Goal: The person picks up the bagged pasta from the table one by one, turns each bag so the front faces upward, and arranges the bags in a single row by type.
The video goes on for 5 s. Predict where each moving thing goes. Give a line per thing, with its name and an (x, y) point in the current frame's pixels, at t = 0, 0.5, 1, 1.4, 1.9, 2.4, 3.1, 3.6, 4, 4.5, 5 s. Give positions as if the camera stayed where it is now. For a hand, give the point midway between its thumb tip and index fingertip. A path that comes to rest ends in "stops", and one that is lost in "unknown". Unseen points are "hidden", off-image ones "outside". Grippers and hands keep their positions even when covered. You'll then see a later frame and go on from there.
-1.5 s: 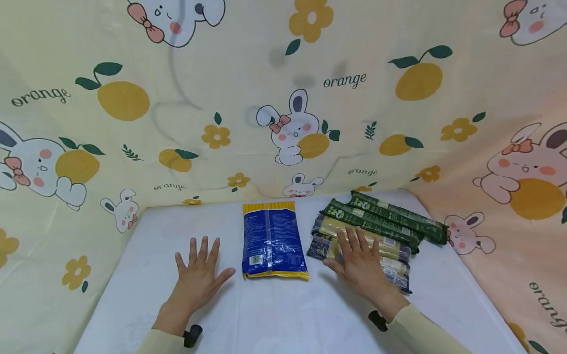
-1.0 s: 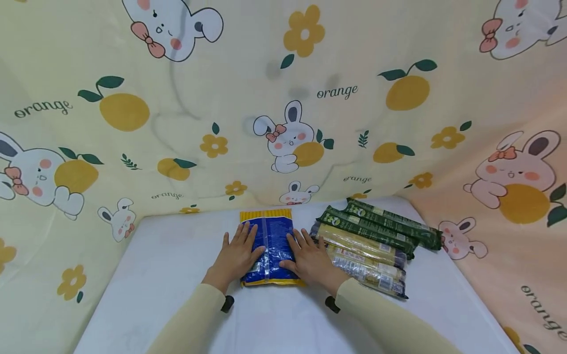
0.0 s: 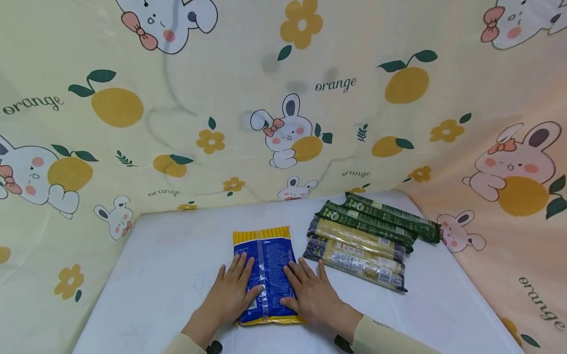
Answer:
blue and yellow orecchiette bag: (266, 274) (266, 277) (267, 277) (266, 277) (268, 278) (267, 278) (264, 274) (267, 262) (284, 253) (284, 255) (284, 259)
left hand: (263, 272) (263, 274) (266, 251) (291, 234) (295, 235) (293, 228) (280, 218) (269, 203) (272, 197) (275, 200) (277, 204)
right hand: (287, 283) (295, 288) (306, 296) (311, 304) (311, 305) (312, 305) (309, 303) (307, 293) (310, 287) (287, 306) (274, 317)

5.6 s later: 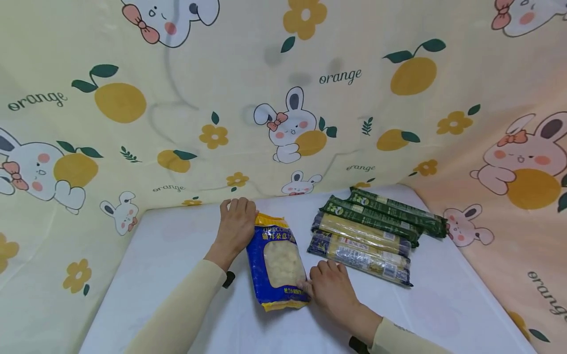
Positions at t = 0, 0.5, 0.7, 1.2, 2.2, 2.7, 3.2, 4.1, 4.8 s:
blue and yellow orecchiette bag: (276, 262) (271, 263) (270, 260) (270, 265) (224, 258) (203, 254) (161, 256) (157, 262) (157, 262)
clear spaghetti pack with gold label: (360, 259) (360, 259) (360, 259) (360, 259) (360, 259) (360, 259) (360, 259) (332, 262) (281, 290)
left hand: (258, 210) (253, 214) (249, 213) (261, 227) unknown
right hand: (311, 284) (303, 286) (303, 285) (295, 292) (361, 256) (361, 255) (360, 256) (337, 264) (290, 303)

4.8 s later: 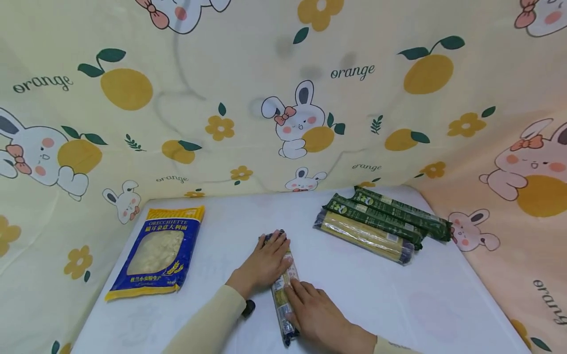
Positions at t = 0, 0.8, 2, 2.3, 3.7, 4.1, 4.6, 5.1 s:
clear spaghetti pack with gold label: (282, 286) (283, 282) (284, 254) (284, 255) (286, 247) (287, 248) (281, 256) (279, 259)
left hand: (295, 249) (289, 231) (281, 200) (284, 201) (285, 193) (287, 197) (276, 202) (273, 206)
right hand: (290, 300) (289, 295) (310, 291) (308, 300) (312, 285) (302, 286) (295, 296) (292, 297)

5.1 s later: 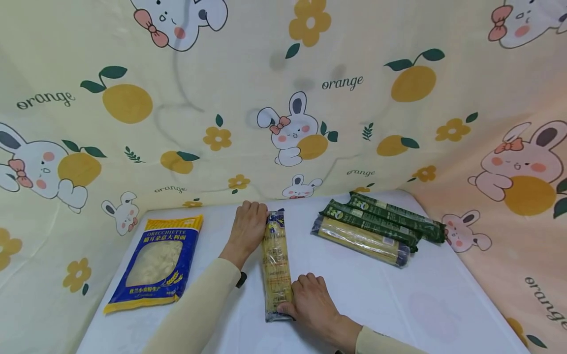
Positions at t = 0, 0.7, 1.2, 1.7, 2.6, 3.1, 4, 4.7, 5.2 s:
clear spaghetti pack with gold label: (277, 265) (277, 268) (276, 266) (244, 256) (213, 253) stops
clear fettuccine pack with navy label: (361, 241) (361, 241) (361, 241) (361, 241) (361, 241) (359, 240) (319, 251) (307, 258) (283, 277)
left hand: (271, 212) (283, 240) (301, 264) (264, 252) (232, 248) (234, 249) (266, 248) (298, 256) (286, 251)
right hand: (291, 302) (308, 278) (360, 242) (365, 241) (363, 244) (360, 247) (320, 264) (331, 272) (294, 314)

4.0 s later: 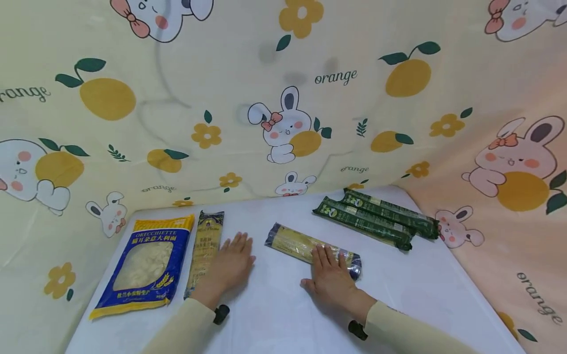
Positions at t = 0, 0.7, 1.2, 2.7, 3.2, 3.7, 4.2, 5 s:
clear fettuccine pack with navy label: (313, 251) (302, 258) (276, 278) (279, 278) (279, 259) (281, 256) (289, 248) (278, 249)
left hand: (259, 248) (292, 256) (280, 251) (281, 225) (281, 204) (284, 200) (289, 196) (274, 200)
right hand: (314, 264) (325, 272) (288, 315) (302, 320) (304, 304) (302, 299) (308, 287) (305, 280)

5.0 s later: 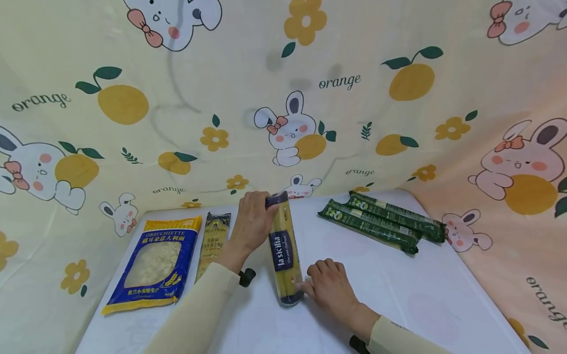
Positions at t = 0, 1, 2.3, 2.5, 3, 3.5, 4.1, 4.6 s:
clear fettuccine pack with navy label: (283, 250) (278, 260) (272, 271) (273, 270) (271, 269) (252, 256) (243, 253) (242, 253)
left hand: (279, 201) (274, 212) (283, 253) (291, 262) (292, 268) (271, 255) (261, 251) unknown
right hand: (309, 281) (296, 296) (290, 298) (307, 284) (365, 236) (378, 233) (374, 238) (367, 243)

